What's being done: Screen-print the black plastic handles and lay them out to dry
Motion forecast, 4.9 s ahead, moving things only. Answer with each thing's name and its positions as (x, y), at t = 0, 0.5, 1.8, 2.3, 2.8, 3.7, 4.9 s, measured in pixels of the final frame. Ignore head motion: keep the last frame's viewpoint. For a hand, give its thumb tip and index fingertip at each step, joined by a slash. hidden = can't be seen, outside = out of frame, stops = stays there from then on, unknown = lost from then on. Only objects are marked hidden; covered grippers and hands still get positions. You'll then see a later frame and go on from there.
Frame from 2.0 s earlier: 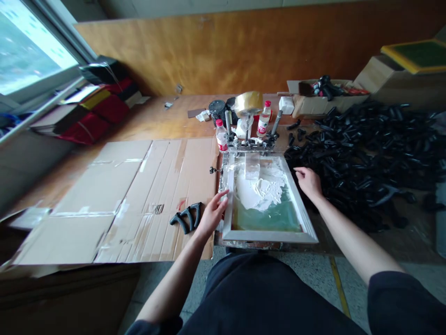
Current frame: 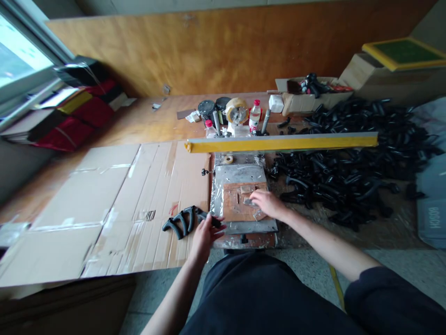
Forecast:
screen printing frame with yellow edge: (277, 144) (277, 144) (255, 197) (270, 173) (262, 189) (255, 197) (265, 148)
ink-covered squeegee: hidden hidden (228, 157) (228, 157) (228, 157) (237, 201) (241, 135)
black plastic handle: (211, 221) (167, 232) (161, 237) stops
black plastic handle: hidden hidden hidden (247, 200) hidden hidden (226, 205)
left hand: (209, 216)/(214, 220) (177, 220)/(174, 237) (220, 201)/(222, 195) (206, 168)/(218, 169) (210, 184)/(220, 183) (224, 203)/(221, 194) (228, 205)/(239, 210)
right hand: (258, 200)/(253, 201) (278, 186)/(278, 184) (279, 165)/(278, 160) (261, 183)/(257, 178) unknown

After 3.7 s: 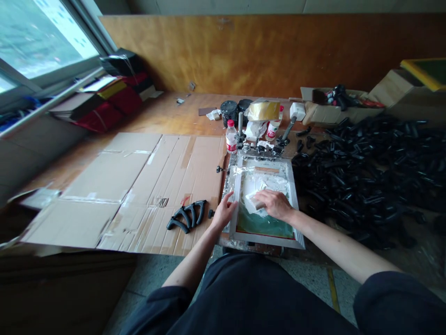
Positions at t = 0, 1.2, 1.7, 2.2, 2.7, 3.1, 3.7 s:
screen printing frame with yellow edge: (265, 202) (284, 154) stops
ink-covered squeegee: (256, 202) (264, 139) stops
bunch of black plastic handles: (197, 210) (197, 210) (192, 212) (188, 191) (190, 189) (179, 146) (176, 136)
black plastic handle: (183, 215) (183, 215) (180, 218) (179, 191) (180, 188) (172, 144) (171, 134)
black plastic handle: (177, 223) (177, 223) (169, 224) (165, 189) (169, 186) (163, 142) (165, 134)
black plastic handle: hidden (240, 205) (166, 234) (162, 194) (165, 192) (159, 146) (160, 137)
left hand: (237, 202)/(234, 194) (244, 205)/(252, 212) (175, 229)/(178, 237) unknown
right hand: (265, 203)/(257, 203) (249, 204)/(250, 206) (195, 218)/(200, 214) (192, 203)/(195, 197) (202, 211)/(203, 203) (210, 216)/(208, 206) (200, 211)/(204, 202)

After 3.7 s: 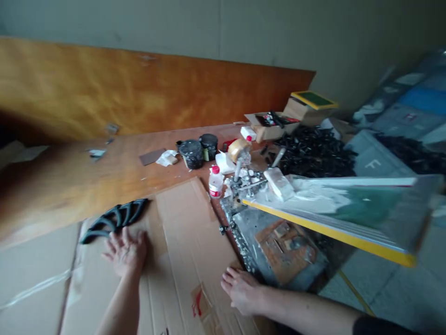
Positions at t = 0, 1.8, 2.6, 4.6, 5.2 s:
screen printing frame with yellow edge: (334, 207) (309, 225) (287, 236) (298, 181) (290, 237)
ink-covered squeegee: (279, 184) (279, 184) (309, 246) (284, 180) (284, 180)
bunch of black plastic handles: (125, 214) (170, 222) stops
black plastic handle: (114, 217) (161, 231) stops
black plastic handle: (103, 223) (153, 238) stops
black plastic handle: (93, 234) (143, 249) stops
left hand: (142, 233)/(126, 229) (304, 254)/(291, 244) (278, 263)/(263, 253) (266, 229)/(262, 229) (285, 264)/(266, 250)
right hand: (231, 310)/(224, 288) (319, 200)/(307, 198) (308, 243)/(303, 249) (299, 243)/(288, 244) (299, 205)/(293, 192)

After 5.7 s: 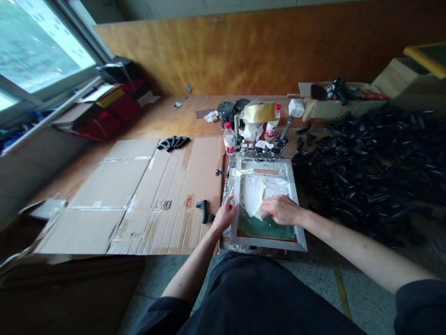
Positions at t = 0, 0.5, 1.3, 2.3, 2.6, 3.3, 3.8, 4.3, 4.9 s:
screen printing frame with yellow edge: (266, 204) (267, 205) (291, 162) (303, 155) (276, 200) (265, 202) (267, 203) (308, 151) (298, 156)
ink-covered squeegee: (263, 209) (259, 181) (268, 140) (268, 140) (268, 140) (260, 212) (257, 185) (263, 138) (263, 138)
black plastic handle: hidden hidden (250, 206) (212, 210) (198, 211) stops
black plastic handle: hidden hidden hidden (256, 202) hidden hidden hidden (262, 200) (190, 212)
left hand: (237, 204)/(234, 196) (238, 204)/(233, 193) (255, 203)/(262, 210) (218, 156)/(226, 158) (231, 191)/(236, 188) (238, 207)/(234, 197) (238, 206)/(233, 195) (222, 157)/(231, 156) (198, 212)/(203, 219)
right hand: (267, 209)/(262, 213) (259, 187)/(254, 176) (260, 207)/(259, 207) (254, 203)/(258, 199) (295, 179)/(292, 177) (268, 210)/(263, 214) (258, 193)/(251, 183) (278, 193)/(280, 192) (316, 211)/(307, 212)

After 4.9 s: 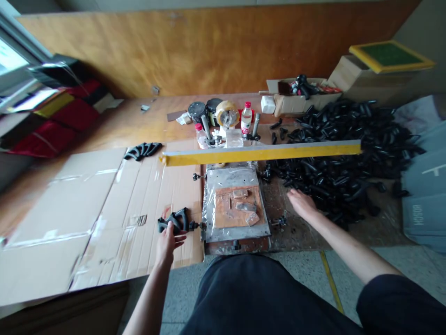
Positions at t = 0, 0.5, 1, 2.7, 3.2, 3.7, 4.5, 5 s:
screen printing frame with yellow edge: (259, 154) (259, 154) (251, 198) (277, 145) (271, 157) (271, 157) (252, 200) (246, 201)
ink-covered squeegee: (233, 139) (233, 139) (233, 139) (233, 139) (233, 139) (233, 139) (233, 139) (234, 185)
black plastic handle: hidden (244, 202) hidden (241, 200) (200, 223) (163, 238) (159, 239) (159, 239)
left hand: (177, 223)/(184, 229) (182, 186)/(187, 193) (202, 196)/(211, 193) (183, 160)/(201, 159) (202, 220)/(208, 224) (170, 231)/(173, 243) (203, 199)/(212, 196) (216, 210)/(214, 203)
right hand: (292, 201)/(285, 203) (250, 201)/(242, 197) (268, 180)/(264, 178) (257, 184)/(260, 183) (251, 195)/(249, 197) (279, 172)/(278, 165) (273, 180)/(268, 179) (236, 190)/(234, 188)

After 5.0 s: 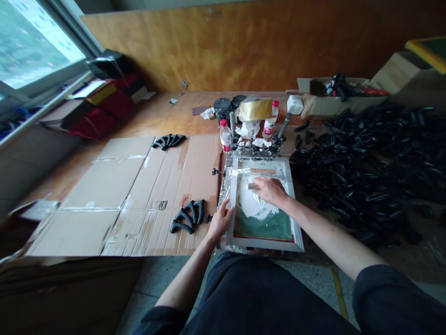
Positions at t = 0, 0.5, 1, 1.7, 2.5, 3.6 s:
screen printing frame with yellow edge: (262, 203) (262, 204) (269, 202) (293, 157) (293, 157) (284, 185)
ink-covered squeegee: (254, 185) (252, 204) (260, 137) stops
black plastic handle: hidden hidden hidden (238, 216) (173, 230) (168, 240)
left hand: (233, 208)/(230, 199) (232, 208)/(230, 202) (223, 192)/(230, 190) (237, 216)/(245, 219) (178, 225)/(180, 236) (209, 170)/(228, 172)
right hand: (255, 191)/(253, 188) (263, 207)/(253, 207) (277, 155)/(276, 145) (250, 213)/(251, 216) (296, 194)/(293, 191) (247, 223)/(243, 210)

